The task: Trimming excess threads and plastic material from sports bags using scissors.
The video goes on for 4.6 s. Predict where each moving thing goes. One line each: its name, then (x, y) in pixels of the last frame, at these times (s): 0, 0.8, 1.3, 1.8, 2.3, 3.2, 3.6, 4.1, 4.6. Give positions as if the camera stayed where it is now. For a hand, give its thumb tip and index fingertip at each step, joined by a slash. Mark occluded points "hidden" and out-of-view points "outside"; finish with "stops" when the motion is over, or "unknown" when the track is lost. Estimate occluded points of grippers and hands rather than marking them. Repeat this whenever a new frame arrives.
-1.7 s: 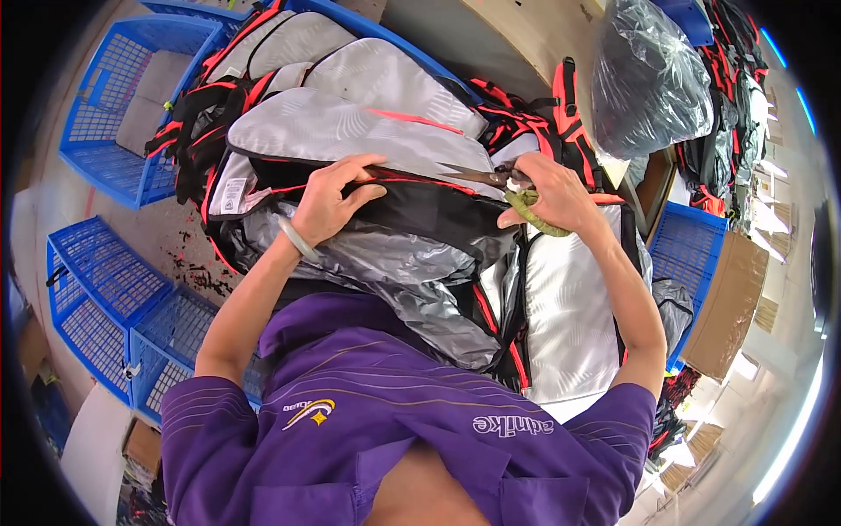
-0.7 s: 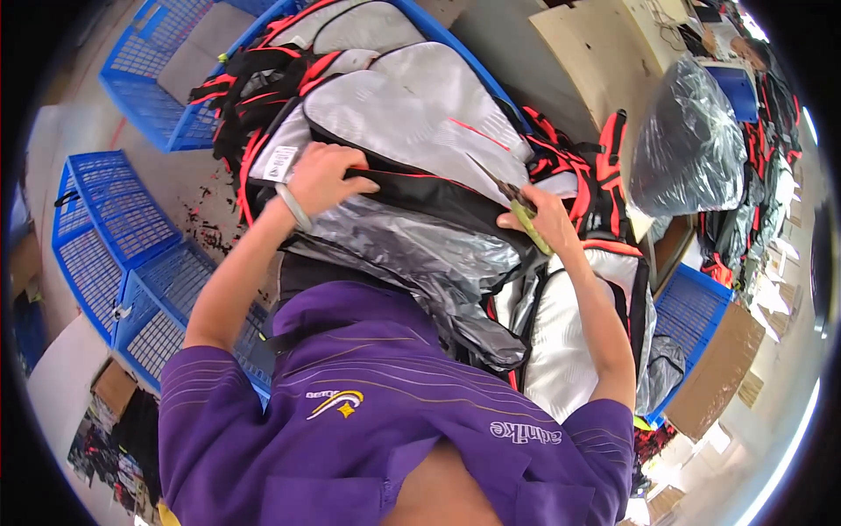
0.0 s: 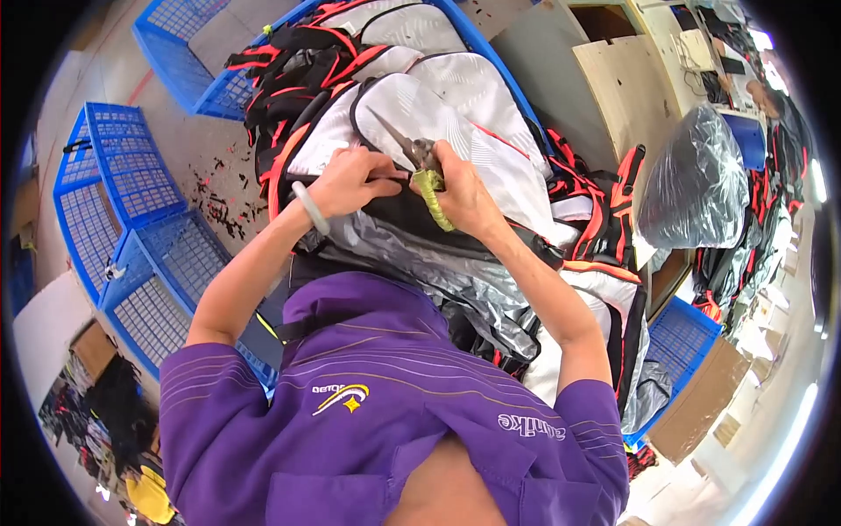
scissors with green-wrapped handle: (422, 164) (470, 191) (463, 185) (455, 180) (443, 182) (577, 219) (541, 258) (689, 327) outside
silver, black and red sports bag: (427, 197) (422, 191) (423, 189) (422, 185) (417, 184) (428, 197) (433, 184) (523, 181) (652, 427)
left hand: (395, 192)/(394, 180) (394, 180)/(376, 177) (395, 177)/(378, 175) (388, 183)/(374, 155) (390, 187)/(372, 133) (372, 223)/(387, 145) (363, 209)/(403, 126) (394, 111)/(414, 80) (639, 395)/(649, 392)
right hand: (413, 186)/(431, 164) (461, 220)/(482, 188) (455, 215)/(479, 185) (448, 212)/(469, 181) (438, 212)/(468, 187) (551, 217)/(567, 231) (536, 246)/(542, 257) (689, 310)/(698, 317) outside

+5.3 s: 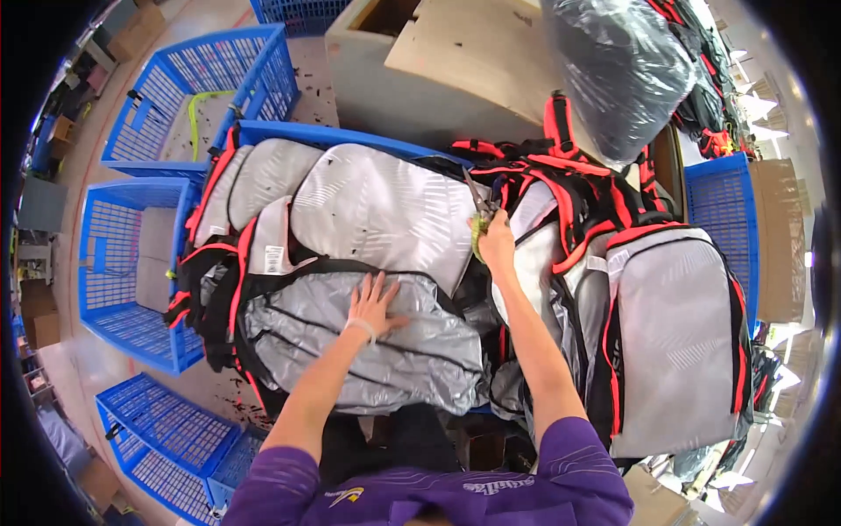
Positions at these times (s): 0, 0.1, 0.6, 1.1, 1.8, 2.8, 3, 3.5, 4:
scissors with green-wrapped handle: (481, 210) (489, 212) (482, 323) (708, 406) (524, 348) (478, 258) (467, 255) (458, 242) (392, 280)
silver, black and red sports bag: (368, 263) (368, 263) (373, 265) (430, 404) (363, 416) (334, 360) (332, 363) (337, 366) (329, 370)
left hand: (405, 323)/(396, 284) (406, 349)/(400, 313) (352, 170)/(355, 133) (307, 283)/(295, 268) (340, 413)/(349, 393) (299, 295)/(289, 306) (301, 296)/(289, 308) (301, 301)/(293, 314) (298, 308)/(298, 312)
right hand: (469, 221)/(495, 221) (480, 219)/(502, 223) (445, 318)/(475, 309) (642, 418)/(691, 390) (498, 366)/(517, 339) (476, 282)/(493, 227) (471, 284)/(485, 231) (458, 280)/(474, 225) (401, 311)/(409, 255)

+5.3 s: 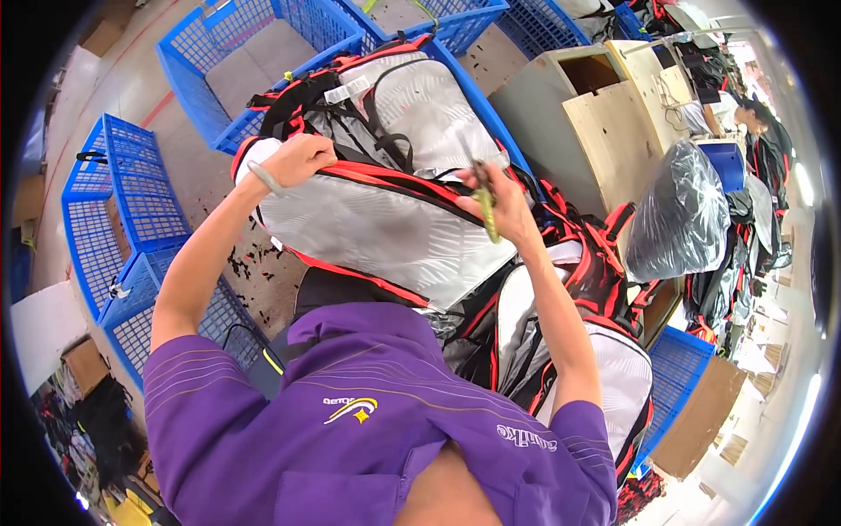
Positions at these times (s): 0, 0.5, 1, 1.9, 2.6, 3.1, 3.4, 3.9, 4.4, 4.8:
scissors with green-wrapped handle: (481, 187) (508, 171) (443, 157) (403, 159) (441, 190) (432, 187) (430, 185) (445, 180) (530, 261) (489, 278)
silver, black and red sports bag: (388, 230) (384, 229) (370, 219) (387, 223) (381, 231) (377, 230) (377, 228) (385, 230) (407, 195) (397, 189)
left hand: (332, 160)/(325, 162) (331, 170)/(325, 168) (342, 163)/(347, 146) (365, 187)/(377, 177) (364, 201)/(375, 194) (359, 203)/(379, 192) (359, 204)/(377, 195) (362, 201)/(378, 191) (390, 185)/(388, 180) (383, 272)/(388, 254)
right hand: (462, 201)/(473, 180) (483, 176)/(507, 163) (418, 188)/(436, 170) (386, 179)/(396, 162) (441, 220)/(454, 177) (434, 222)/(450, 175) (431, 221)/(446, 173) (441, 215)/(460, 171) (524, 254)/(530, 261) (475, 276)/(485, 281)

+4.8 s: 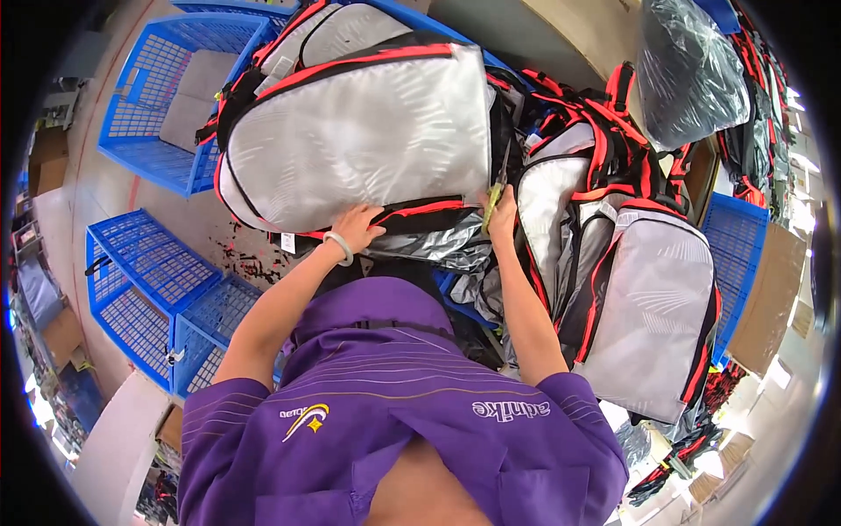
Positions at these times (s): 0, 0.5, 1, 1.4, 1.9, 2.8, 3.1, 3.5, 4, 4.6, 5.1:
scissors with green-wrapped handle: (497, 191) (668, 176) (564, 185) (555, 151) (557, 146) (485, 137) (482, 134) (458, 132) (481, 159) (385, 148) (330, 165)
silver, black and red sports bag: (357, 145) (340, 222) (396, 162) (384, 154) (384, 147) (363, 157) (369, 153) (356, 152) (366, 161) (358, 176) (340, 177)
left hand: (382, 231)/(380, 210) (256, 262)/(245, 242) (370, 166)/(366, 161) (372, 149)/(370, 146) (373, 145)/(368, 148) (397, 161)/(368, 160) (398, 156)/(369, 155) (414, 155)/(405, 144) (321, 182)/(305, 168) (344, 230)/(329, 225) (321, 199)/(315, 194)
right hand: (480, 194)/(494, 194) (550, 161)/(595, 155) (512, 182)/(543, 181) (531, 176)/(574, 145) (557, 182)/(581, 137) (491, 178)/(510, 127) (487, 177)/(514, 129) (458, 152)/(460, 122) (473, 178)/(486, 154) (361, 170)/(369, 170) (330, 199)/(338, 166)

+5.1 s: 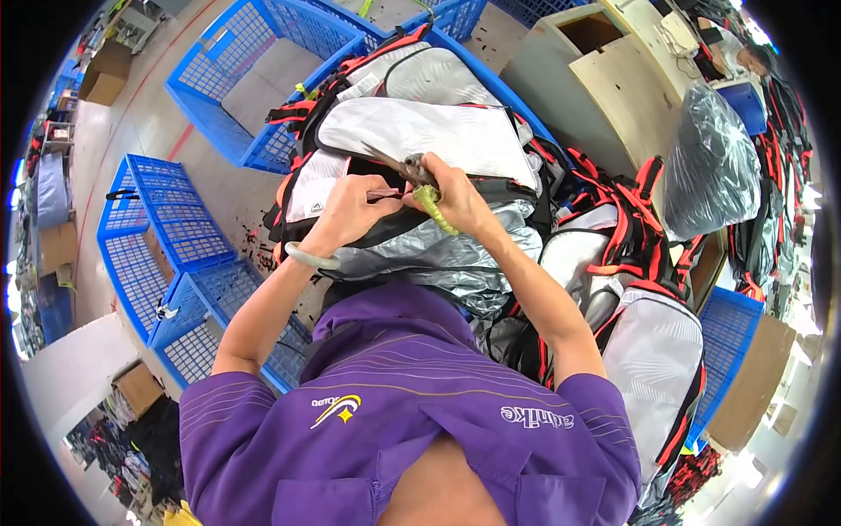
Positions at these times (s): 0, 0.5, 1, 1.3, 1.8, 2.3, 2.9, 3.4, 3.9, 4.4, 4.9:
scissors with green-wrapped handle: (417, 178) (405, 127) (394, 152) (396, 152) (393, 151) (386, 154) (531, 163) (683, 92) (644, 446) (602, 507) (595, 501)
silver, black and red sports bag: (420, 191) (392, 167) (380, 167) (380, 169) (379, 165) (386, 163) (404, 162) (479, 147) (763, 411) (618, 372) (617, 337)
left hand: (399, 203)/(392, 198) (343, 166)/(329, 170) (337, 167)/(323, 172) (338, 167)/(327, 173) (338, 171)/(319, 150) (339, 172)/(312, 141) (325, 212)/(321, 146) (316, 76)/(310, 38) unknown
right hand: (406, 205)/(421, 181) (397, 147)/(416, 119) (400, 175)/(410, 143) (401, 173)/(417, 144) (399, 177)/(407, 145) (383, 178)/(407, 153) (508, 158)/(512, 165) (642, 105)/(660, 94) unknown

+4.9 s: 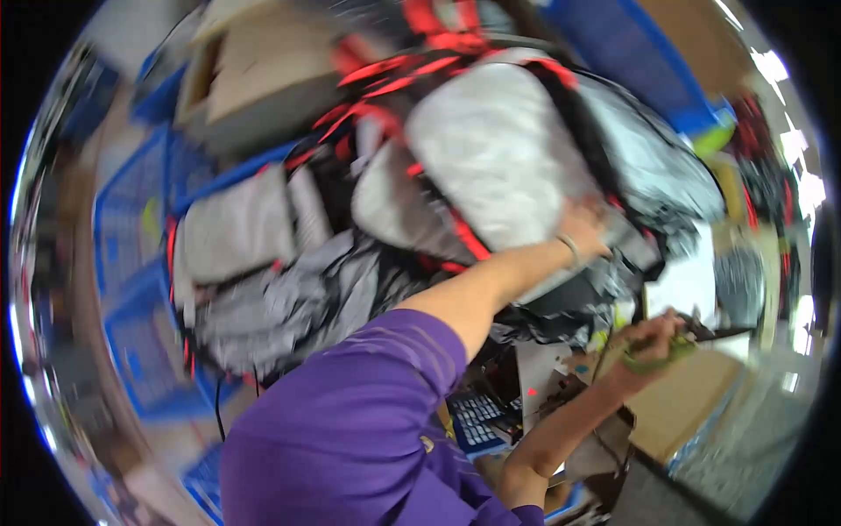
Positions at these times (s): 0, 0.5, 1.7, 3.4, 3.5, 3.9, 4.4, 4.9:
scissors with green-wrapped handle: (683, 338) (361, 236) (219, 310) (362, 242) (362, 240) (357, 227) (355, 213) (353, 220)
silver, black and red sports bag: (526, 164) (513, 178) stops
silver, black and red sports bag: (256, 256) (256, 256) (203, 282) (302, 331) (301, 331) (306, 325) stops
left hand: (600, 254)/(598, 211) (256, 297)/(238, 282) (168, 289)/(157, 245) (264, 303)/(260, 290) (265, 301)/(261, 289) (268, 299)/(262, 289) (262, 292)/(262, 288) (263, 301)/(262, 294)
right hand: (666, 309)/(661, 312) (340, 228)/(347, 227) (210, 323)/(220, 305) (370, 259)/(371, 219) (371, 257)/(370, 217) (370, 249)/(367, 208) (362, 236)/(364, 199) (364, 238)/(362, 201)

